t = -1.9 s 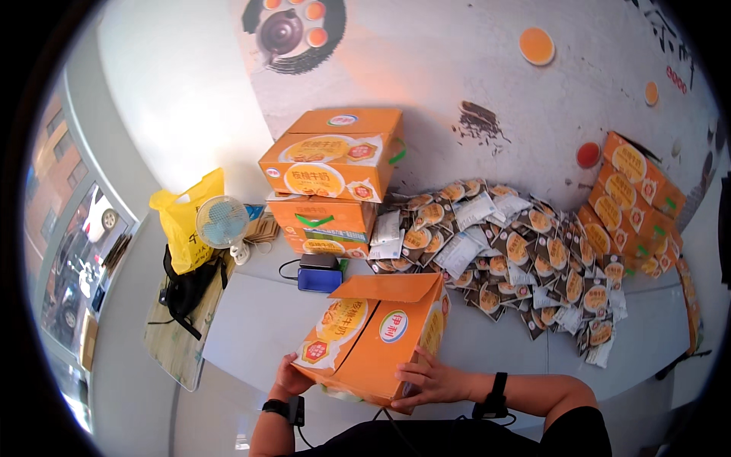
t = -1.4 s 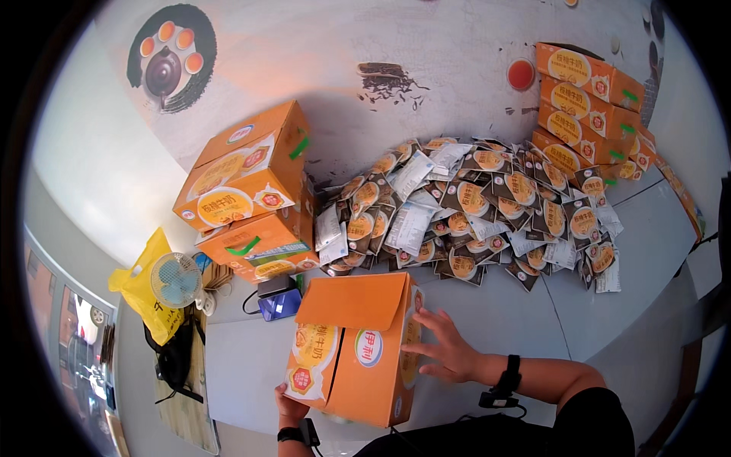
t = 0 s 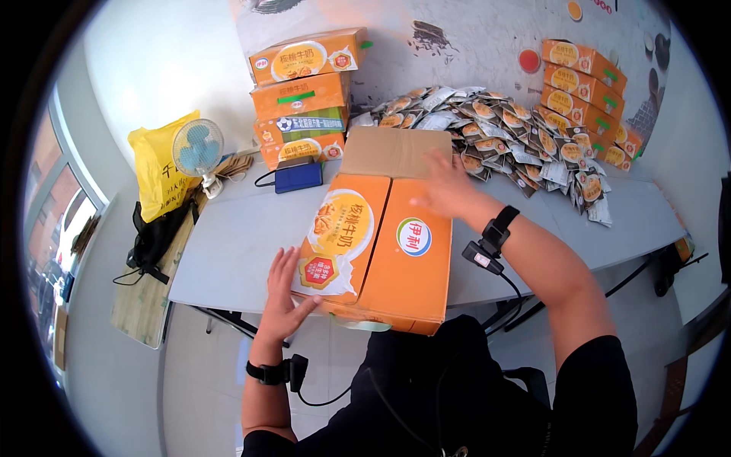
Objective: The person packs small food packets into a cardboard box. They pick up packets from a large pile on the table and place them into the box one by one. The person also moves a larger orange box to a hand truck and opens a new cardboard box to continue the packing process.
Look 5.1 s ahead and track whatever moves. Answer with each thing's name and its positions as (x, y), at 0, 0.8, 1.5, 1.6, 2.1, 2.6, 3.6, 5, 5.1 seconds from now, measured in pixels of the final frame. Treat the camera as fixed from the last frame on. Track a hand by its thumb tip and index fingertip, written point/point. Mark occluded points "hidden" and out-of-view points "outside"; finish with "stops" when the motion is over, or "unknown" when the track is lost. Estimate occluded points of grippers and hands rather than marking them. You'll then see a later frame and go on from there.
orange cardboard milk box: (379, 240) (396, 243) (386, 238) (387, 239) (368, 245) (344, 241) (318, 241) (280, 238) (268, 250)
left hand: (319, 298)/(296, 252) (338, 313)/(303, 258) (378, 286)/(361, 261) (357, 266)/(339, 234) (276, 280)/(280, 282) (317, 266)/(313, 245) (241, 287)/(240, 273) (240, 273)/(243, 271) (240, 256)/(242, 238)
right hand: (416, 205)/(417, 185) (472, 200)/(474, 196) (443, 279)/(445, 265) (448, 277)/(448, 265) (437, 271)/(432, 259) (409, 262)/(403, 250) (380, 241)/(375, 220) (453, 193)/(444, 194) (474, 189)/(466, 190)

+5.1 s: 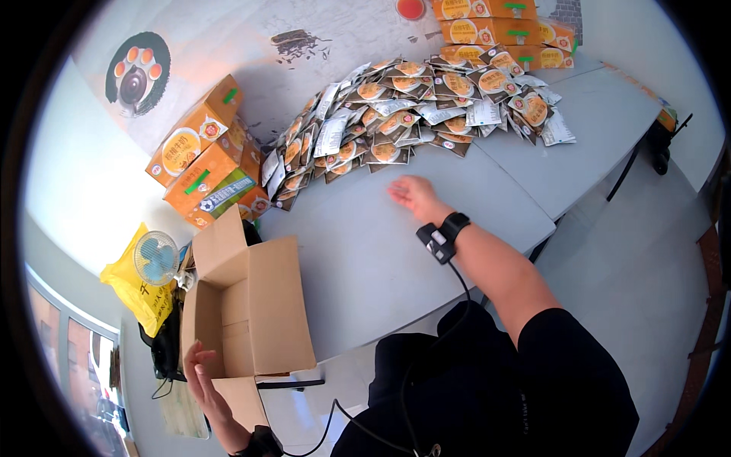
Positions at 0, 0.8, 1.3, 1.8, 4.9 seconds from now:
brown and orange walnut milk packet: hidden (369, 191) (319, 252) (326, 263) (228, 292)
left hand: (196, 364)/(197, 346) (324, 252)/(345, 241) (316, 251)/(326, 239) (318, 251)/(333, 239) (302, 161)/(300, 155)
right hand: (401, 176)/(397, 179) (387, 194)/(388, 193) (369, 256)/(368, 258) (372, 241)/(378, 248) (374, 202)/(371, 219)

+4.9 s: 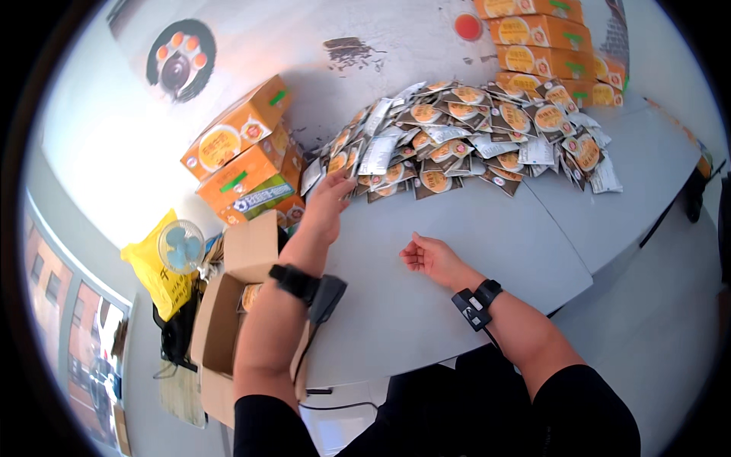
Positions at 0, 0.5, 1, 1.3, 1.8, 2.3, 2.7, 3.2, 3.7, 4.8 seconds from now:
dark brown chocolate milk packet: (378, 154) (380, 152) (375, 159) (373, 219) (389, 282) (401, 288) (389, 271) (380, 264) (375, 263) (217, 280)
left hand: (348, 181)/(347, 173) (390, 176)/(378, 171) (376, 181)/(373, 179) (342, 226)/(346, 230) (362, 300)/(362, 308) (373, 263)/(391, 266) (363, 264)/(379, 257) (366, 262)/(380, 255) (359, 260)/(373, 253) (218, 268)/(223, 266)
right hand: (417, 233)/(412, 249) (431, 225)/(426, 239) (439, 219)/(432, 232) (426, 225)/(415, 239) (409, 242)/(399, 260) (410, 242)/(404, 259) (406, 273)/(407, 276) (397, 302)/(383, 283) (412, 356)/(393, 342) (442, 224)/(409, 245)

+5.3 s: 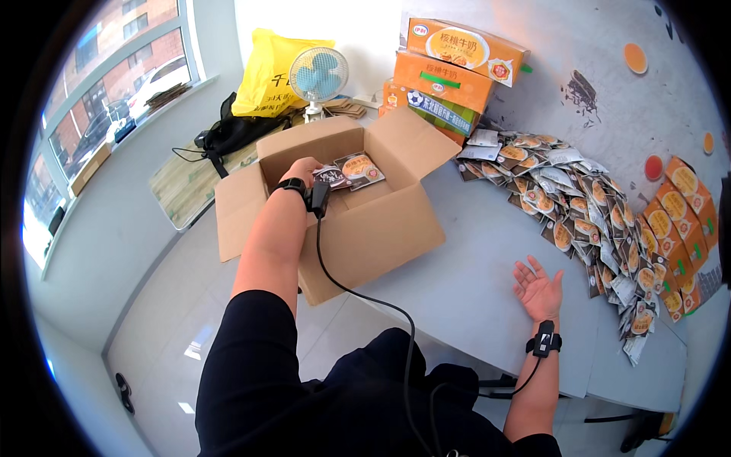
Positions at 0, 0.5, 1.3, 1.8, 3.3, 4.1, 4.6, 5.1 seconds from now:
brown and orange walnut milk packet: hidden hidden hidden hidden (500, 270) (507, 262) (517, 258) (517, 257)
left hand: (327, 163)/(328, 169) (340, 134)/(340, 135) (490, 241)/(495, 243) (501, 250)/(509, 257) (494, 242)/(498, 250) (487, 232)/(499, 243) (502, 238)/(510, 243) (514, 262)/(512, 245)
right hand: (568, 272)/(533, 261) (563, 271)/(534, 260) (574, 278)/(557, 269) (581, 250)/(571, 254) (521, 267)/(513, 274) (525, 273)/(515, 271) (533, 270)/(529, 265) (519, 276)/(520, 267)

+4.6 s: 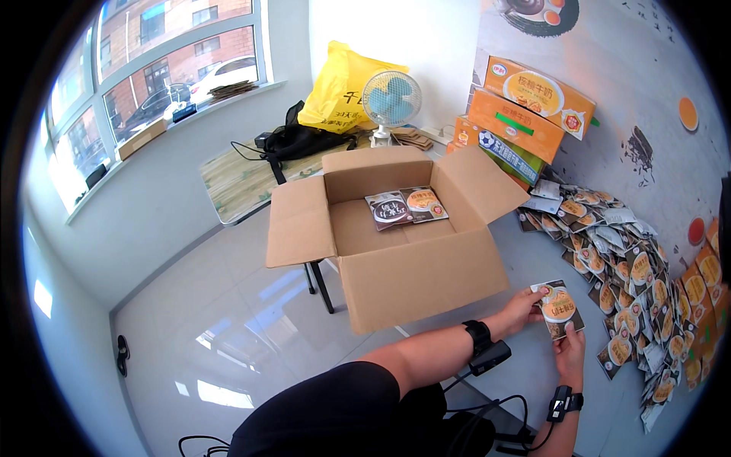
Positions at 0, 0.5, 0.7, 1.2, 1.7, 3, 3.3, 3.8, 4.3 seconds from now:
brown and orange walnut milk packet: (556, 308) (557, 308) (554, 307) (548, 303) (545, 304) (360, 205) (354, 215) stops
left hand: (544, 287)/(550, 292) (553, 313)/(551, 294) (552, 313)/(549, 292) (546, 297)/(544, 287) (543, 293)/(543, 287) (347, 199)/(344, 200) (337, 185)/(335, 185) (492, 181)/(505, 182) (535, 291)/(542, 296)
right hand: (570, 322)/(566, 316) (557, 327)/(558, 318) (573, 321)/(568, 317) (562, 322)/(555, 333) (564, 321)/(554, 338) (604, 320)/(589, 326) (593, 316)/(581, 322) (600, 321)/(599, 317) (596, 315)/(593, 315)

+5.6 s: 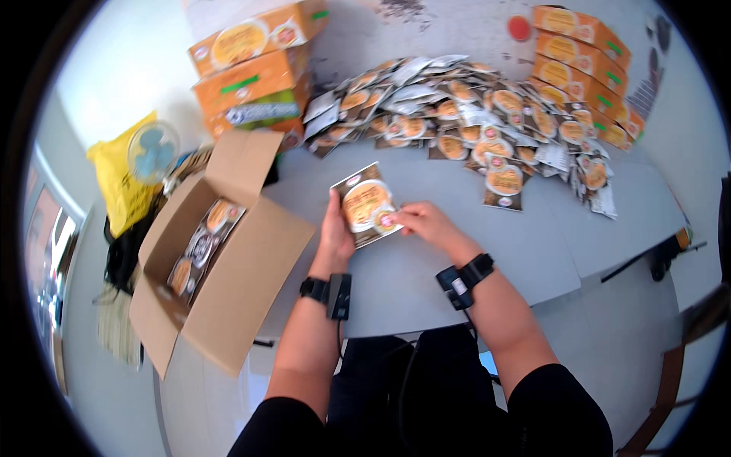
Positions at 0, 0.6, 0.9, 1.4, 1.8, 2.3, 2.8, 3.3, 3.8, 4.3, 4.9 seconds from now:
brown and orange walnut milk packet: (367, 206) (386, 234) (401, 224) (375, 211) (373, 203) (211, 182) (236, 219) (223, 219) (241, 226) stops
brown and orange walnut milk packet: (504, 184) (504, 184) (504, 184) (504, 184) (504, 184) (504, 184) (504, 184) (504, 184) (477, 184) (400, 208) (404, 221)
left hand: (335, 190)/(362, 187) (366, 197)/(385, 203) (403, 208)/(413, 205) (379, 200)/(377, 193) (372, 189)/(376, 183) (207, 178)/(217, 171) (227, 217)/(230, 223) (218, 208)/(226, 207) (350, 189)/(365, 183) (385, 206)/(394, 203) (395, 211)/(402, 207)
right hand: (394, 215)/(396, 229) (407, 192)/(407, 209) (433, 182)/(427, 195) (401, 201)/(406, 217) (424, 177)/(426, 202) (452, 164)/(439, 188) (455, 163)/(438, 184) (467, 158)/(467, 165) (486, 178)/(515, 166) (415, 195)/(415, 176) (423, 178)/(416, 191)

